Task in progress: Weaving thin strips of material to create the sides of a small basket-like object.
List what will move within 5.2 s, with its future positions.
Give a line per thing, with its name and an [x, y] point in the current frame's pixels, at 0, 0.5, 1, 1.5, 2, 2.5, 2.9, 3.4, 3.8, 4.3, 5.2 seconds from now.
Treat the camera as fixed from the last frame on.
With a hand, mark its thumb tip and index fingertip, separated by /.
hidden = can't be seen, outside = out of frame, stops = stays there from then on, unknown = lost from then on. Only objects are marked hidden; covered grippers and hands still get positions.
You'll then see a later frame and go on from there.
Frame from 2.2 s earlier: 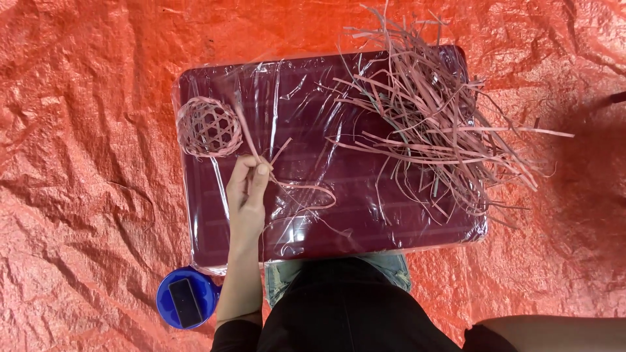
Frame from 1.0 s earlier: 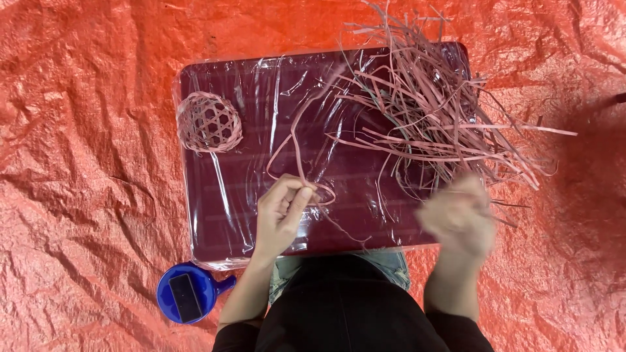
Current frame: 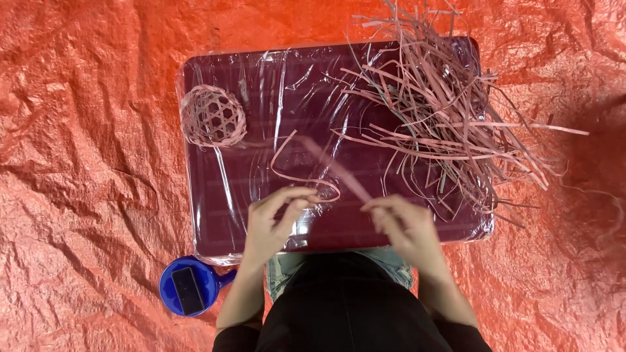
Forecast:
long pink strip: [347, 181] [329, 168] [385, 165] [339, 163] [343, 174] [347, 180] [415, 187] outside [467, 234] [322, 174] [294, 173]
curled pink strip: [303, 180] [314, 178] [318, 176] [319, 169] [308, 163] [304, 163] [329, 141] [356, 121] [336, 131] stops
left hand: [305, 200]/[312, 194] [307, 176]/[311, 168] [279, 159]/[275, 160] [291, 159]/[284, 154] [328, 189]/[337, 175] [329, 178]/[335, 164] [361, 153]/[371, 139] [342, 121]/[358, 108] [363, 95]/[375, 74] [318, 176]/[332, 161] [312, 192]/[309, 183]
right hand: [376, 213]/[366, 208] [342, 196]/[335, 207] [410, 212]/[398, 216] [376, 205]/[378, 206] [372, 204]/[376, 203] [375, 208]/[374, 208] [428, 196]/[424, 193] [615, 305]/outside [491, 225]/[485, 225] [364, 213]/[357, 213] [467, 165]/[475, 163]

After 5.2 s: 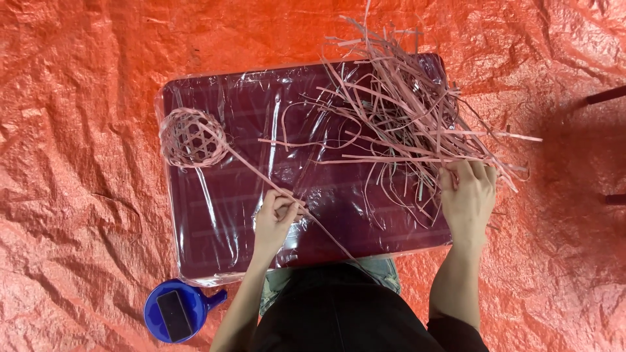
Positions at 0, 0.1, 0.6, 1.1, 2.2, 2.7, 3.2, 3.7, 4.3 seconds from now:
long pink strip: [277, 188] [276, 188] [247, 188] [275, 191] [288, 195] [283, 196] [274, 199] stops
pile of pink strips: [409, 122] [409, 122] [409, 122] [409, 122] [408, 124] [406, 128] [406, 128] [396, 124] [398, 130]
left hand: [296, 205]/[292, 197] [296, 205]/[292, 196] [268, 197]/[263, 191] [294, 203]/[291, 196] [304, 209]/[302, 202] [302, 211]/[300, 206] [294, 214]/[290, 210] stops
right hand: [442, 171]/[449, 169] [432, 172]/[436, 171] [395, 191]/[385, 181] [375, 167]/[367, 161] [389, 147]/[389, 139] [457, 59]/[453, 49] [422, 50]/[417, 53] [420, 37]/[414, 38] outside

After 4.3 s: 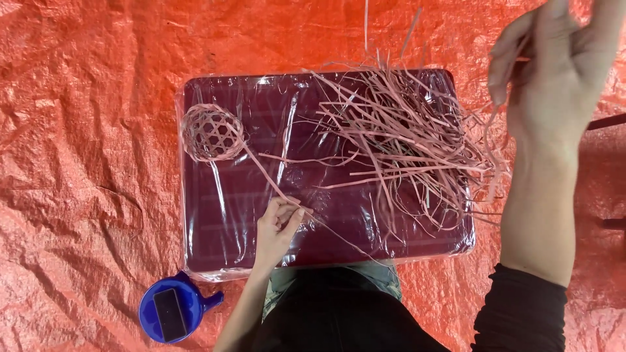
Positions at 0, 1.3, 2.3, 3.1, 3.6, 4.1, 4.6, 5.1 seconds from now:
long pink strip: [286, 197] [286, 195] [281, 196] [257, 205] [266, 187] [282, 188] [283, 207] [295, 205]
thin tapered pink strip: hidden hidden [439, 130] [296, 185] [303, 180] [301, 184] [296, 200] [292, 199]
small woven pink basket: [212, 133] [212, 133] [212, 133] [212, 133] [212, 133] [201, 115] stops
left hand: [303, 212]/[298, 208] [301, 208]/[301, 201] [298, 208]/[295, 201] [281, 205]/[274, 202] [246, 182]/[244, 183] [260, 178]/[259, 181] [280, 201]/[265, 193] [275, 198]/[275, 191]
right hand: outside [358, 210]/[370, 208] [439, 134]/[441, 135] [344, 220]/[337, 224] [349, 220]/[341, 225] [347, 227]/[340, 229] [335, 231]/[333, 235] [335, 230]/[334, 233]

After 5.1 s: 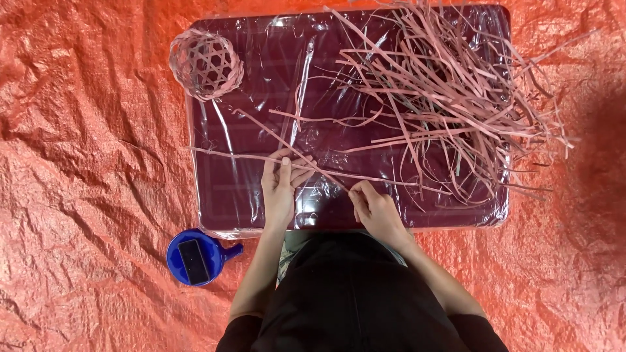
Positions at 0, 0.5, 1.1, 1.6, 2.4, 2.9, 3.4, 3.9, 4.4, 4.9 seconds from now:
long pink strip: [308, 167] [314, 165] [317, 167] [318, 169] [316, 174] [321, 173] [316, 171] [309, 171] [311, 169] [314, 168]
thin tapered pink strip: [305, 160] [308, 158] [298, 155] [300, 156] [296, 161] [300, 161] [289, 161] [288, 157] stops
long pink strip: hidden hidden hidden hidden [420, 79] [499, 59] [541, 289] [316, 167] [319, 168] [314, 165]
left hand: [287, 159]/[287, 151] [316, 167]/[307, 153] [317, 166]/[313, 159] [316, 166]/[313, 160] [315, 172]/[312, 166] [317, 174]/[314, 168] [314, 171]/[312, 166] stops
right hand: [351, 195]/[349, 198] [353, 193]/[351, 196] [376, 202]/[375, 188] [466, 110]/[466, 106] [418, 85]/[421, 85] outside [537, 173]/[533, 173] [326, 181]/[325, 182] stops

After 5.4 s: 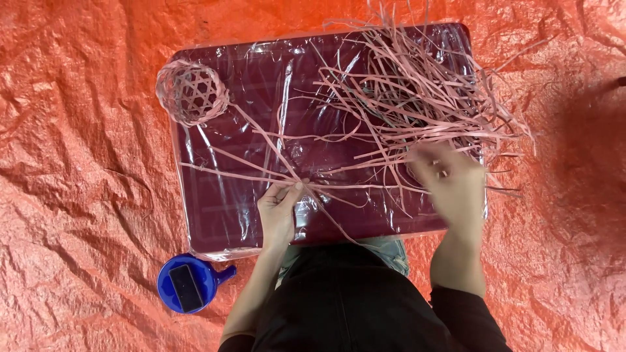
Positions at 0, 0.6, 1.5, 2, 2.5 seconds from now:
pile of pink strips: [416, 106] [416, 106] [416, 106] [419, 101] [417, 92]
right hand: [409, 155]/[410, 153] [433, 115]/[432, 110] [348, 194]/[348, 189] [404, 165]/[427, 97] [406, 123]/[421, 77]

